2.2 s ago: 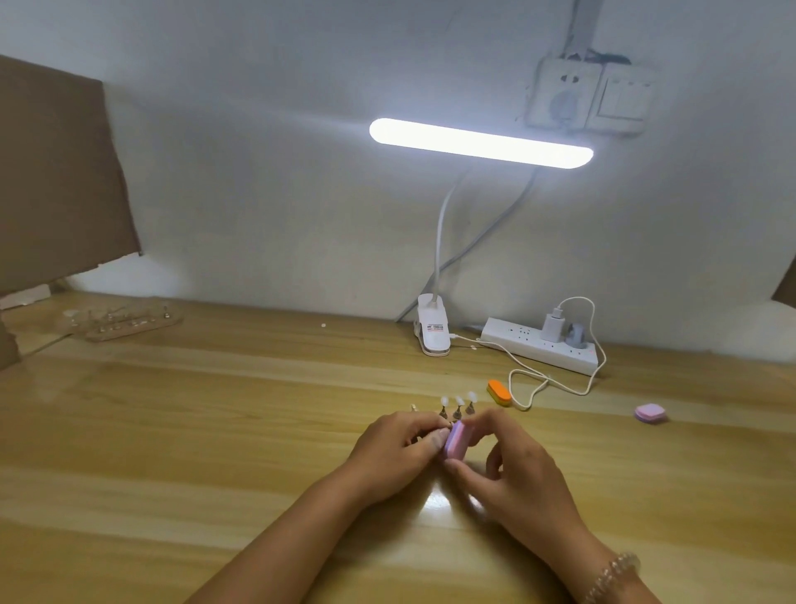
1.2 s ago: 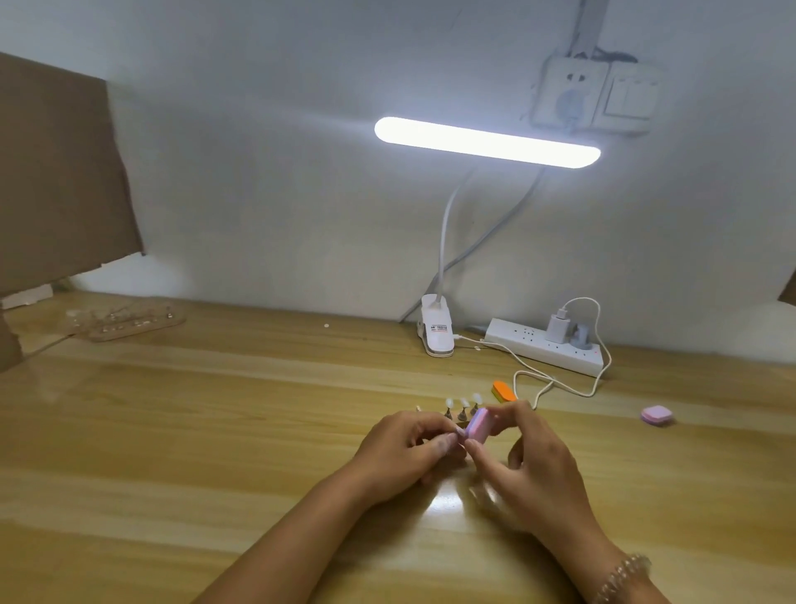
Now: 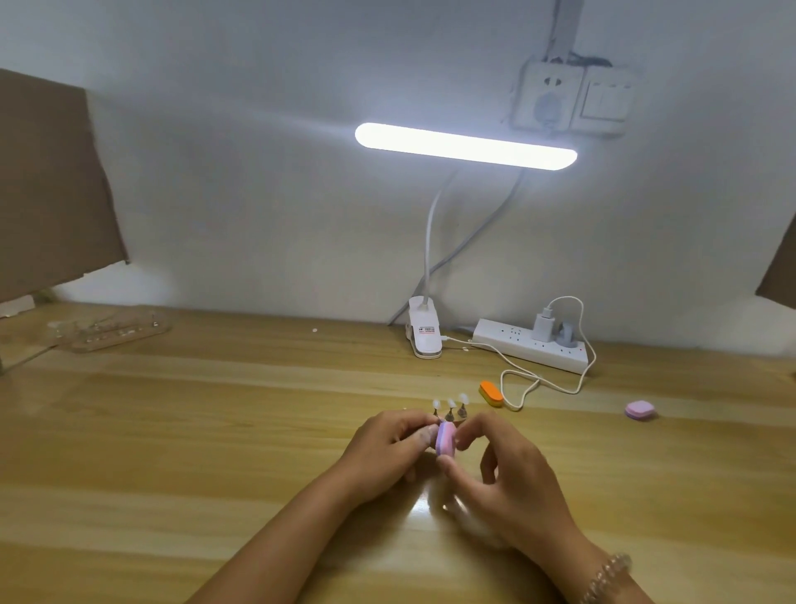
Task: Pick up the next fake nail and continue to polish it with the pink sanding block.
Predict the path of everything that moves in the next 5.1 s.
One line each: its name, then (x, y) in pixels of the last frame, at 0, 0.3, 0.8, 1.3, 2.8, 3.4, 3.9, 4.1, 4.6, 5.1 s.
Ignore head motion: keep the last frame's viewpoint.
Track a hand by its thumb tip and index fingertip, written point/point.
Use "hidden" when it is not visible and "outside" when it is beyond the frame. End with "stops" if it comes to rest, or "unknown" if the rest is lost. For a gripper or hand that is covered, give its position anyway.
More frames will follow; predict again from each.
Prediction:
pink sanding block: (445, 440) (441, 448) (450, 437) (448, 447) (471, 427) (445, 450) (449, 443) (467, 427) stops
left hand: (434, 426)/(452, 440) (432, 431)/(453, 441) (440, 443)/(457, 446) (446, 452)/(456, 453) (434, 436)/(448, 442) (432, 442)/(449, 447) (433, 437)/(448, 443) (436, 436)/(451, 443) (436, 430)/(449, 441) (436, 429)/(444, 442)
right hand: (438, 466)/(460, 449) (433, 482)/(451, 444) (440, 455)/(463, 442) (440, 455)/(463, 443) (458, 447)/(476, 435) (441, 464)/(453, 447) (443, 458)/(456, 446) (456, 450)/(465, 427) stops

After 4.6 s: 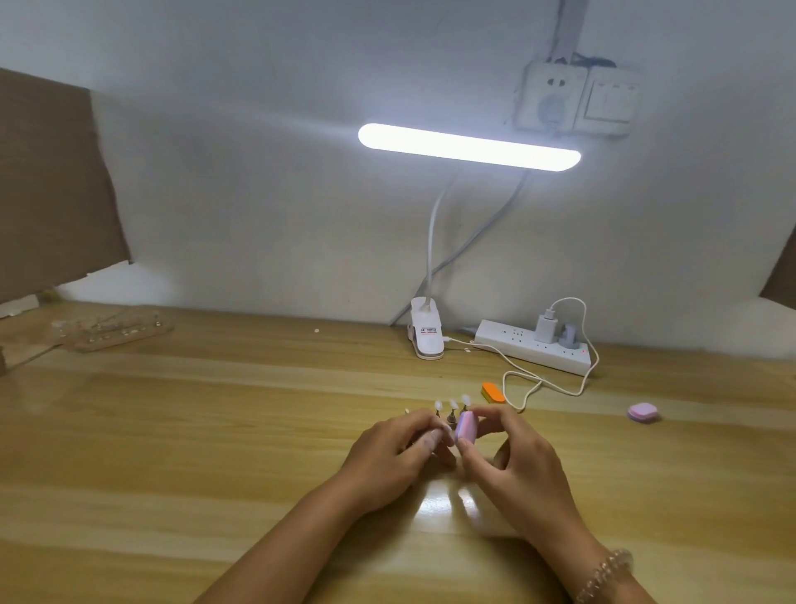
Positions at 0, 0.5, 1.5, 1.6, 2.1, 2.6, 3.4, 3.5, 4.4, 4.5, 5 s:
pink sanding block: (466, 427) (465, 429) (456, 436) (454, 436) (457, 430) (457, 431) (472, 421) (478, 421) (459, 426) (451, 436) (459, 434)
right hand: (456, 447)/(465, 422) (454, 449)/(467, 428) (444, 463)/(462, 435) (442, 461)/(461, 437) (443, 455)/(461, 435) (443, 455)/(459, 434) (460, 438)/(476, 422) (465, 439)/(478, 421) (446, 451)/(458, 421) (440, 457)/(453, 430) (447, 448)/(461, 438)

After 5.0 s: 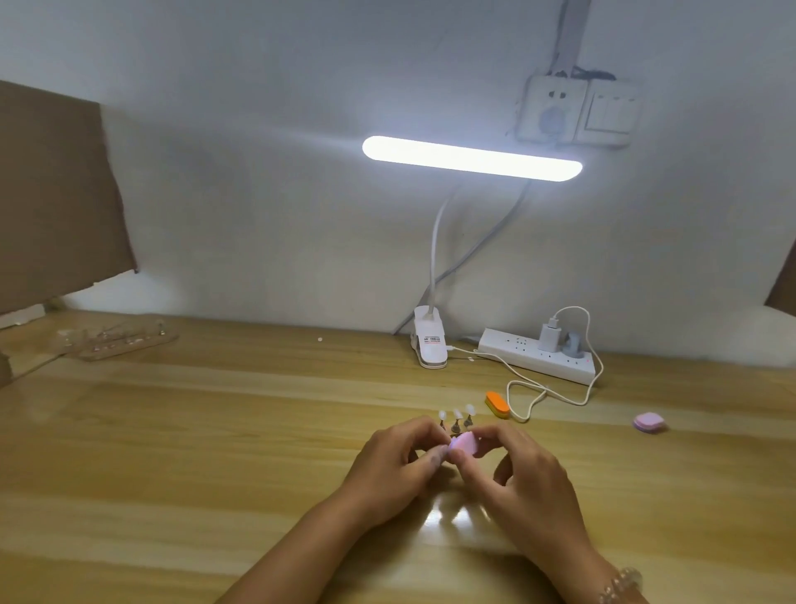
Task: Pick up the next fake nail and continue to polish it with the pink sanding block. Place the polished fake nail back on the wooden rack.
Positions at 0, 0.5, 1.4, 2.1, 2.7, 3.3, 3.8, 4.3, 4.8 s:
pink sanding block: (464, 445) (481, 429) (473, 437) (471, 444) (471, 445) (469, 449) (464, 447) (458, 451) (449, 457)
fake nail on a metal stand: (451, 443) (454, 444) (431, 404) (427, 426) (425, 420) stops
left hand: (447, 449)/(453, 455) (440, 446)/(451, 454) (423, 407)/(430, 410) (427, 426)/(430, 428) (412, 433)/(406, 435) (411, 423)/(407, 425) (454, 468)/(464, 453) (440, 462)/(456, 453) (437, 457)/(457, 451)
right hand: (452, 459)/(466, 448) (466, 446)/(482, 436) (459, 451)/(474, 436) (456, 456)/(474, 446) (458, 459)/(473, 449) (457, 461)/(474, 452) (446, 469)/(464, 450) (447, 468)/(462, 455) (444, 476)/(453, 453)

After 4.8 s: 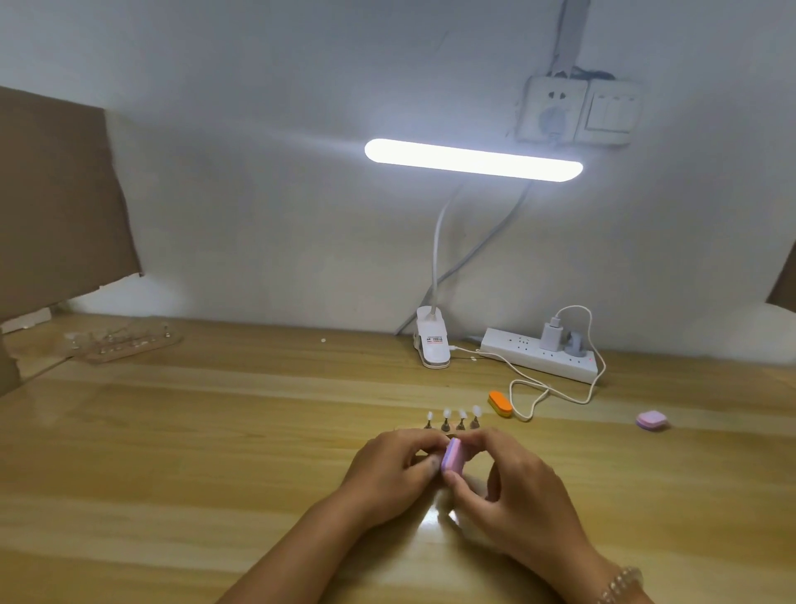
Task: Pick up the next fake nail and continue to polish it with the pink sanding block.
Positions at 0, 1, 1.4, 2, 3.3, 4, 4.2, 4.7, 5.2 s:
pink sanding block: (453, 456) (455, 464) (458, 443) (475, 437) (456, 450) (449, 453) (471, 435) (451, 446) (462, 443)
right hand: (448, 475)/(457, 452) (446, 480)/(467, 467) (448, 467)/(463, 448) (459, 460)/(477, 441) (449, 467)/(460, 446) (443, 475)/(448, 436) (460, 456)/(465, 427) (445, 471)/(446, 429) (448, 471)/(458, 440)

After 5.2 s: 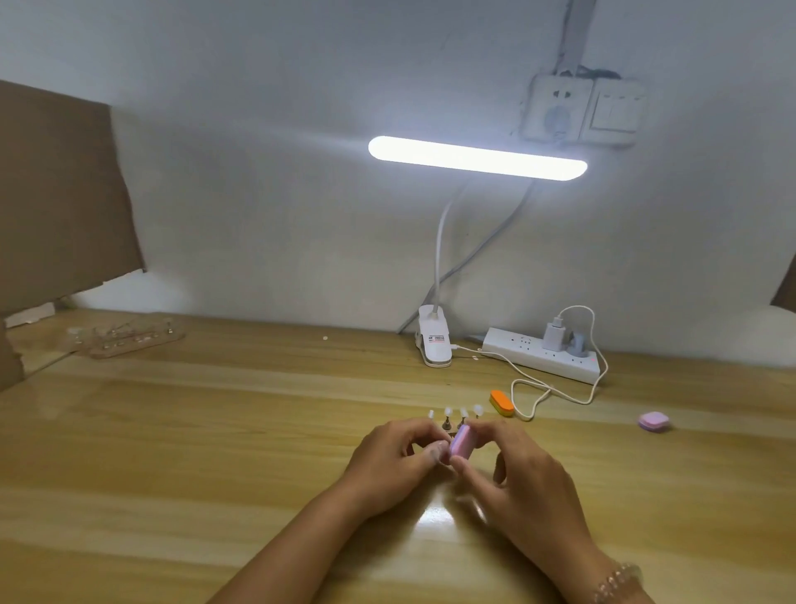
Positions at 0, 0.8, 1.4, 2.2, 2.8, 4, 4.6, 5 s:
pink sanding block: (463, 441) (478, 430) (475, 432) (452, 453) (473, 438) (455, 454) (465, 440) (466, 439)
right hand: (449, 470)/(459, 438) (464, 456)/(475, 426) (463, 454)/(472, 427) (446, 475)/(453, 445) (457, 453)/(468, 440) (448, 473)/(459, 450) (454, 463)/(465, 440) (454, 467)/(462, 439)

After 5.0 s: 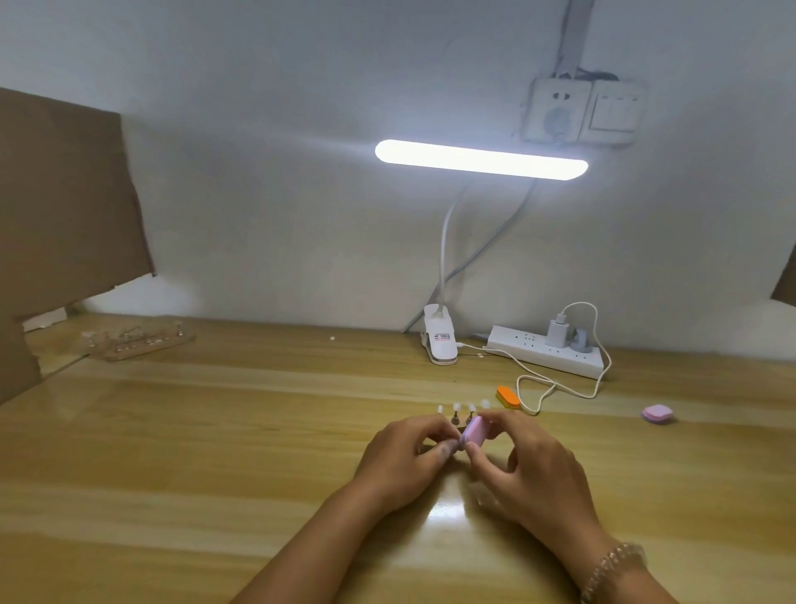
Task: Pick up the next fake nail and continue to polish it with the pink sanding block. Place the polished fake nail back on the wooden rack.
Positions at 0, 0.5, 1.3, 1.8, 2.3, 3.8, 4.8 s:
pink sanding block: (475, 432) (461, 442) (461, 447) (474, 457) (474, 457) (489, 414) hidden
fake nail on a metal stand: (460, 442) hidden hidden (417, 410) (420, 415) hidden hidden
wooden nail rack: (459, 427) (459, 427) (459, 427) (459, 427) (453, 429) outside hidden
left hand: (450, 444)/(462, 445) (448, 445)/(461, 445) (448, 437)/(459, 440) (418, 406)/(417, 409) (430, 417)/(417, 412) (508, 415)/(500, 397) unknown
right hand: (465, 459)/(471, 432) (458, 463)/(463, 434) (456, 471)/(468, 449) (487, 433)/(495, 427) (484, 427)/(481, 418) (758, 371)/outside unknown

